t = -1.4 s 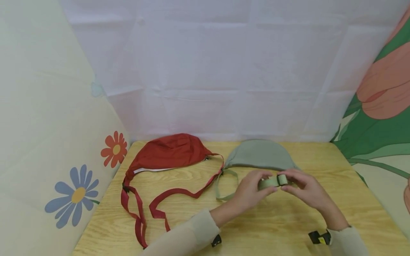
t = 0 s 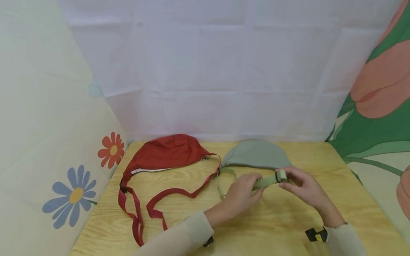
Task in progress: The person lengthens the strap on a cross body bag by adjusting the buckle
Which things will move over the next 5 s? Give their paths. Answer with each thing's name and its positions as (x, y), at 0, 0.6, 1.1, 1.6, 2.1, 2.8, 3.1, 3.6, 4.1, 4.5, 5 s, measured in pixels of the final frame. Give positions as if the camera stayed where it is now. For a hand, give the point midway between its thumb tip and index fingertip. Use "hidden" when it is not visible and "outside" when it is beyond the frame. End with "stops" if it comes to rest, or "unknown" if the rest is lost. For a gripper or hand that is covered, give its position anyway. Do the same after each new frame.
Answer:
left hand: (249, 185) (252, 184) (254, 181) (247, 183) (251, 180) (252, 179) (254, 179) (254, 180) (253, 177) (255, 181) (252, 182)
right hand: (264, 178) (265, 177) (263, 177) (264, 175) (261, 178) (257, 180) (256, 180) (257, 179) (257, 179) (257, 181) (264, 167)

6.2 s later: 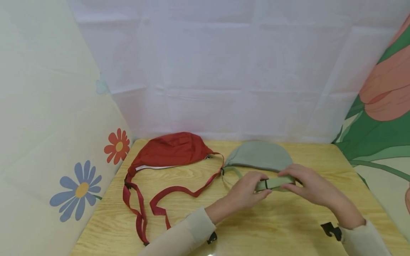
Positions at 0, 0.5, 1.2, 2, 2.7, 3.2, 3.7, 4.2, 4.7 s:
left hand: (255, 184) (250, 181) (251, 182) (248, 181) (247, 179) (246, 178) (247, 177) stops
right hand: (265, 181) (275, 176) (256, 182) (272, 180) (273, 174) (269, 178) (259, 181) (258, 181) (269, 181)

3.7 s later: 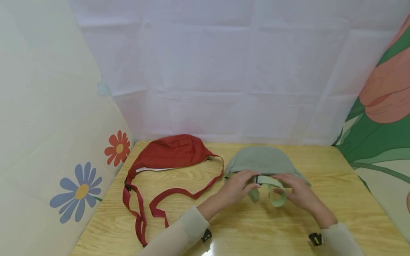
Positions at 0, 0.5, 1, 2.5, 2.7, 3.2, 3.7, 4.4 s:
left hand: (247, 178) (247, 177) (246, 176) (240, 170) stops
right hand: (258, 183) (258, 183) (268, 183) (254, 180) (262, 179) (281, 180) (296, 178) (308, 175)

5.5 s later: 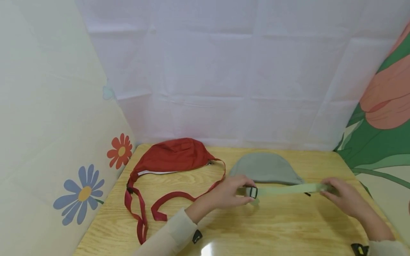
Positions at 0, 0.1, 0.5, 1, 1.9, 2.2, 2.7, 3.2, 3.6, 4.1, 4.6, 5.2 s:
left hand: (241, 192) (241, 196) (239, 204) (238, 213) (232, 220) (229, 198) (227, 174) (233, 176) (233, 175) (233, 174) (233, 173) (234, 171)
right hand: (305, 189) (302, 192) (293, 200) (273, 197) (246, 207) (241, 214) (231, 226) (232, 225) (236, 222) (240, 218) (247, 212) (264, 216)

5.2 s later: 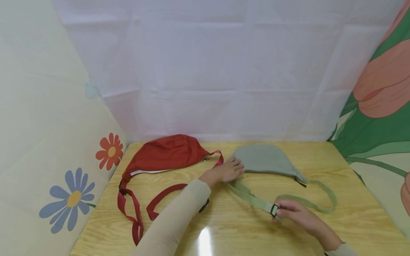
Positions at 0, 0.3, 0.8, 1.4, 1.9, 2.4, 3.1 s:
right hand: (262, 211) (267, 218) (265, 224) (248, 209) (242, 213) (240, 212) (240, 206)

